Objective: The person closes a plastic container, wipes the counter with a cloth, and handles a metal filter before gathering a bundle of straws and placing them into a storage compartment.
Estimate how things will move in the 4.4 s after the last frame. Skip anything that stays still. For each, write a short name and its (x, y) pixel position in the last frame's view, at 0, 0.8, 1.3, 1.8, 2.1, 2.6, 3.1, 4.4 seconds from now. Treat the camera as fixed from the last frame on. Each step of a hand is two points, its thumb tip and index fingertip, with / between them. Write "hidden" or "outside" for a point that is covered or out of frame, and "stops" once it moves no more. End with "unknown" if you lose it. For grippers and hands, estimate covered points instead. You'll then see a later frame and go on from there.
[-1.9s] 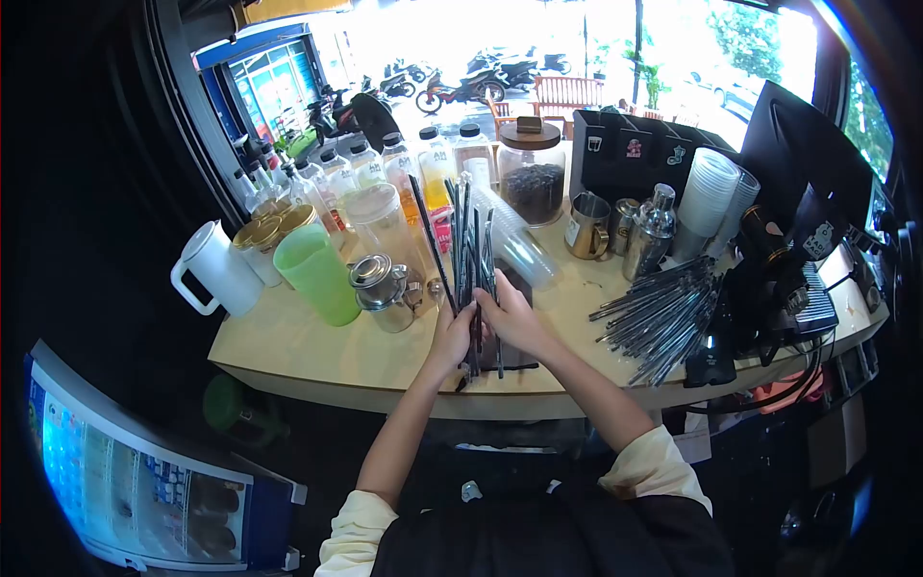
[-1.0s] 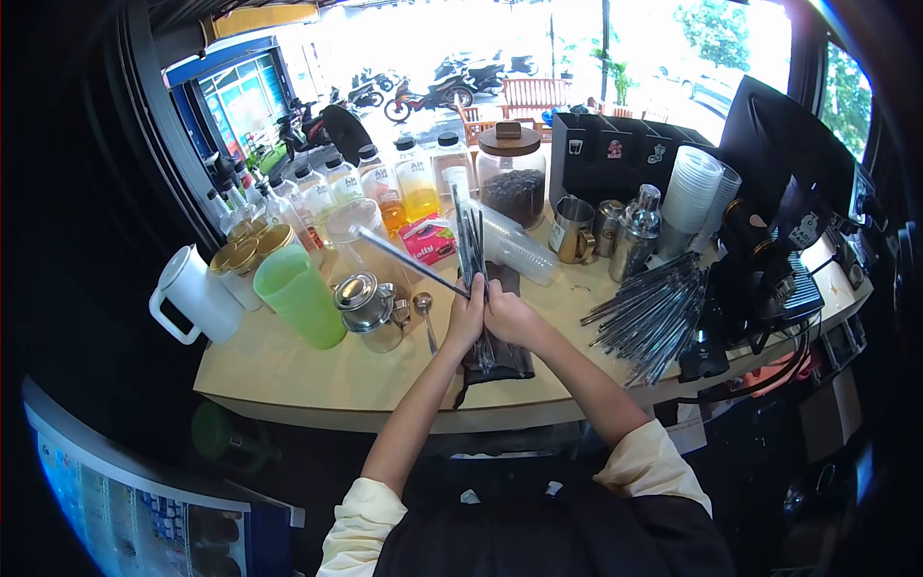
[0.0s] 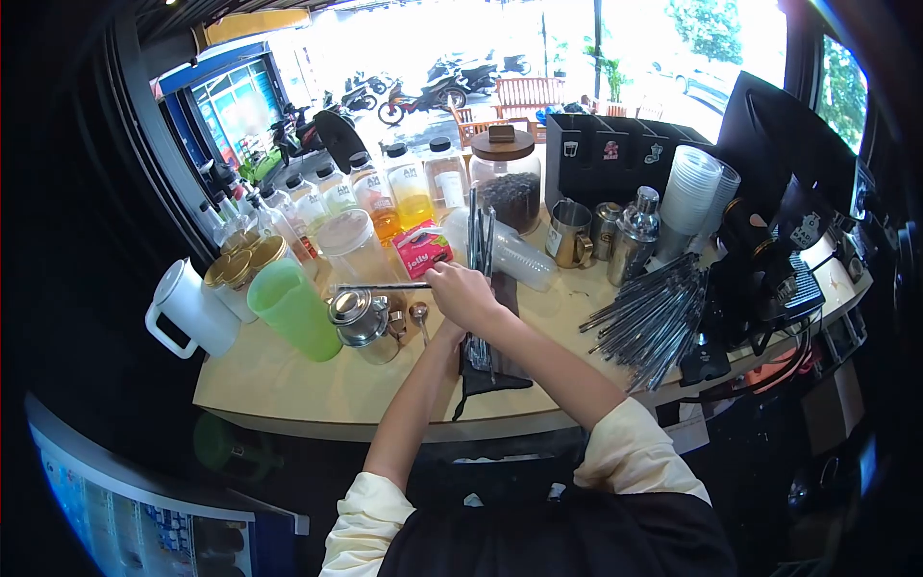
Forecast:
bundle of wrapped black straws: (479, 280) (471, 263) (466, 266) (484, 283) (490, 285) (498, 309) (533, 293) (560, 306)
left hand: (489, 290)/(484, 275) (487, 263)/(470, 249) (491, 275)/(486, 277) (509, 302)/(498, 274) (519, 299)/(510, 289) (523, 298)/(513, 292) (544, 306)/(533, 248) (589, 302)/(576, 314)
right hand: (438, 289)/(443, 277) (491, 306)/(492, 271) (462, 303)/(494, 255) (456, 284)/(466, 250) (461, 203)/(481, 140) (470, 282)/(453, 242) (568, 289)/(569, 276) (664, 349)/(666, 316)

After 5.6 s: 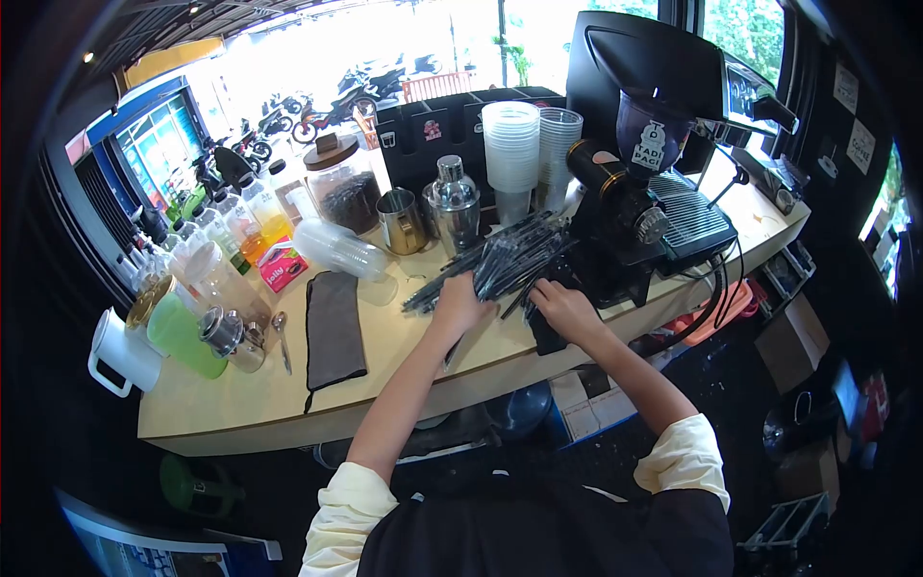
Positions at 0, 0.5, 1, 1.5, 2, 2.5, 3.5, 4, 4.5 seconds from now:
bundle of wrapped black straws: (473, 288) (467, 286) (410, 277) (413, 296) (398, 297) (370, 277) (366, 260) (409, 182) (517, 28)
left hand: (494, 303)/(479, 284) (497, 283)/(479, 267) (441, 260)/(433, 272) (438, 286)/(430, 292) (419, 318)/(426, 297) (376, 283)/(385, 283) (377, 278)/(386, 277) (419, 208)/(413, 182) (419, 100)/(409, 89)
right hand: (543, 304)/(540, 296) (537, 312)/(532, 300) (527, 321)/(509, 293) (445, 315)/(443, 246) (358, 263)/(351, 227) (333, 276)/(336, 266) (328, 253)/(331, 248) (366, 158)/(372, 160) (497, 6)/(507, 10)

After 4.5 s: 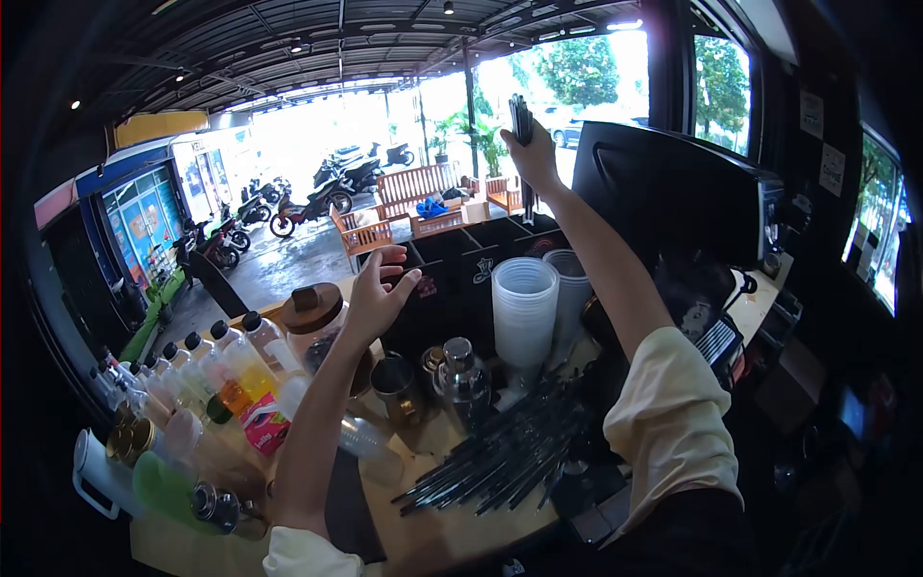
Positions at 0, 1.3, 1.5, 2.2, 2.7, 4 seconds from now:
bundle of wrapped black straws: (525, 156) (519, 211) stops
thick bundle of wrapped black straws: (508, 450) (508, 450) (508, 450) (508, 450) (503, 458) (492, 460)
left hand: (416, 269)/(400, 247) (398, 298)/(380, 266) (401, 327)/(386, 287) (464, 504)/(464, 476) (460, 505)/(463, 478) (460, 505)/(456, 475)
right hand: (500, 126)/(511, 131) (509, 214)/(525, 192) (510, 191)/(524, 172) (556, 488)/(533, 464) (534, 466)/(510, 449) (524, 479)/(509, 474)

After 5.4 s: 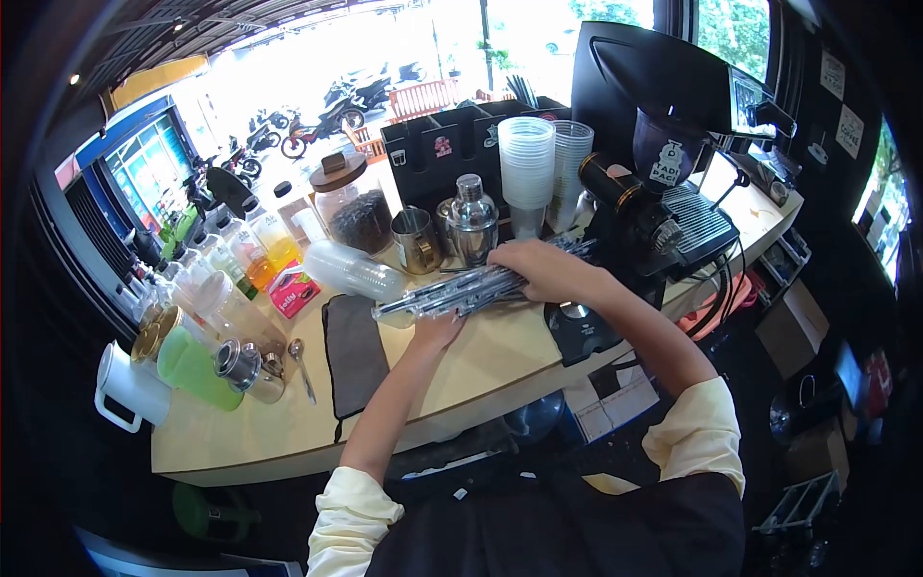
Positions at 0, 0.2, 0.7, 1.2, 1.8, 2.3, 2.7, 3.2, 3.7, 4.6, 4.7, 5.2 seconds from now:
thick bundle of wrapped black straws: (487, 283) (489, 275) (482, 241) (420, 233) (331, 228) (354, 262) (375, 298) (376, 320) (364, 334) (378, 316) (376, 319) (374, 325)
left hand: (470, 298)/(464, 279) (466, 308)/(459, 288) (476, 327)/(467, 315) (482, 315)/(468, 287) (429, 289)/(377, 257) (405, 319)/(369, 291) (390, 353)/(345, 293) (394, 312)/(384, 306) (387, 314)/(377, 310) (402, 303)/(395, 303) (398, 302)/(386, 306) (391, 305)/(391, 310)
right hand: (524, 281)/(496, 265) (527, 266)/(500, 251) (520, 239)/(483, 218) (473, 240)/(434, 213) (328, 265)/(315, 243) (338, 310)/(340, 291) (364, 335)/(360, 317) (395, 373)/(372, 320) (321, 320)/(316, 292) (398, 367)/(381, 325) (411, 351)/(385, 299) (381, 309)/(373, 240)

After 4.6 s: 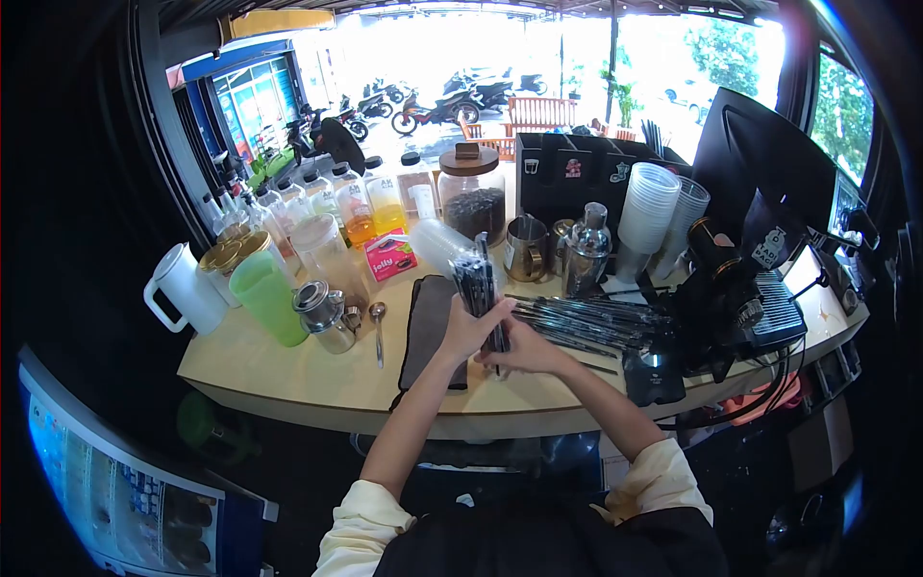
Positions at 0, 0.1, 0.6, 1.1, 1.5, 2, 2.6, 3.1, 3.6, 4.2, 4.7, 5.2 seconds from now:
thick bundle of wrapped black straws: (483, 306) (480, 309) (478, 314) (483, 309) (485, 319) (502, 321) (504, 301) (485, 284) (545, 232) (663, 71) (674, 114) (662, 143)
left hand: (511, 301)/(503, 299) (507, 300)/(494, 300) (501, 300)/(497, 304) (503, 302)/(504, 286) (515, 313)/(505, 305) (522, 352)/(518, 314) (523, 336)/(527, 327) (495, 328)/(514, 324) (554, 264)/(556, 276) (620, 138)/(605, 117) (596, 163)/(587, 140) (588, 165)/(588, 142)
right hand: (486, 359)/(481, 316) (500, 348)/(491, 293) (503, 300)/(512, 236) (494, 363)/(489, 348) (497, 355)/(508, 279) (476, 322)/(480, 310) (492, 289)/(489, 266) (465, 293)/(455, 278) (522, 237)/(524, 226) (646, 55)/(650, 56) (664, 99)/(671, 96) (655, 145)/(659, 145)

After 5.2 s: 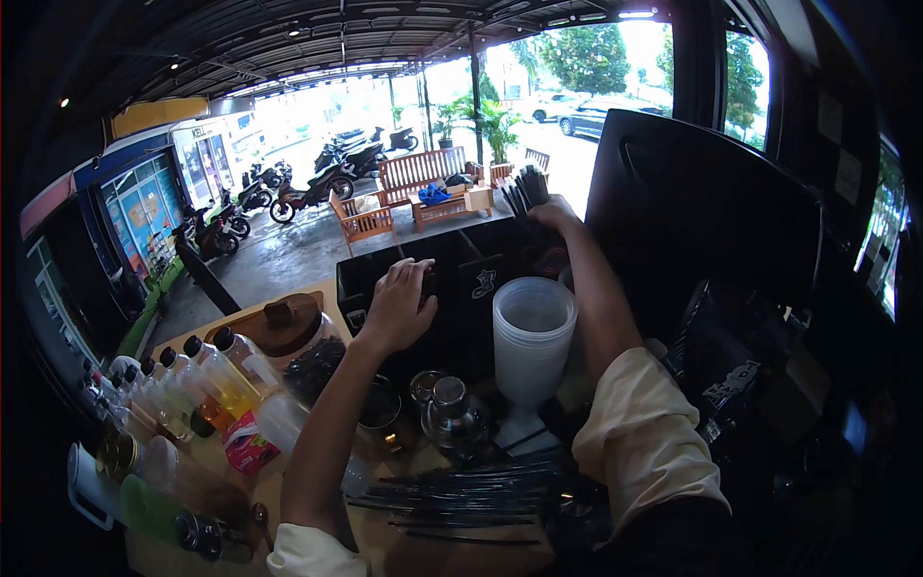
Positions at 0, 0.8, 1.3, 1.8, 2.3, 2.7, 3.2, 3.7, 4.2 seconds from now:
loose bunch of wrapped black straws: (464, 492) (464, 492) (464, 492) (464, 492) (464, 492) (464, 492) (468, 512) (466, 501) (458, 546)
single wrapped black straw: (525, 439) (525, 439) (525, 439) (525, 439) (525, 439) (540, 441) (541, 434) (570, 459) (474, 513)
left hand: (432, 296)/(427, 258) (444, 299)/(423, 247) (415, 316)/(401, 251) (411, 535)/(412, 517) (466, 569)/(467, 548) (473, 547)/(474, 534) (466, 537)/(486, 503) (443, 526)/(449, 488) (475, 539)/(470, 496)
right hand: (528, 213)/(534, 209) (492, 188)/(524, 129) (488, 168)/(512, 131) (458, 488)/(450, 474) (578, 428)/(584, 427) (579, 441)/(580, 439) (577, 431)/(571, 426) (577, 425)/(578, 424) (533, 490)/(527, 483)

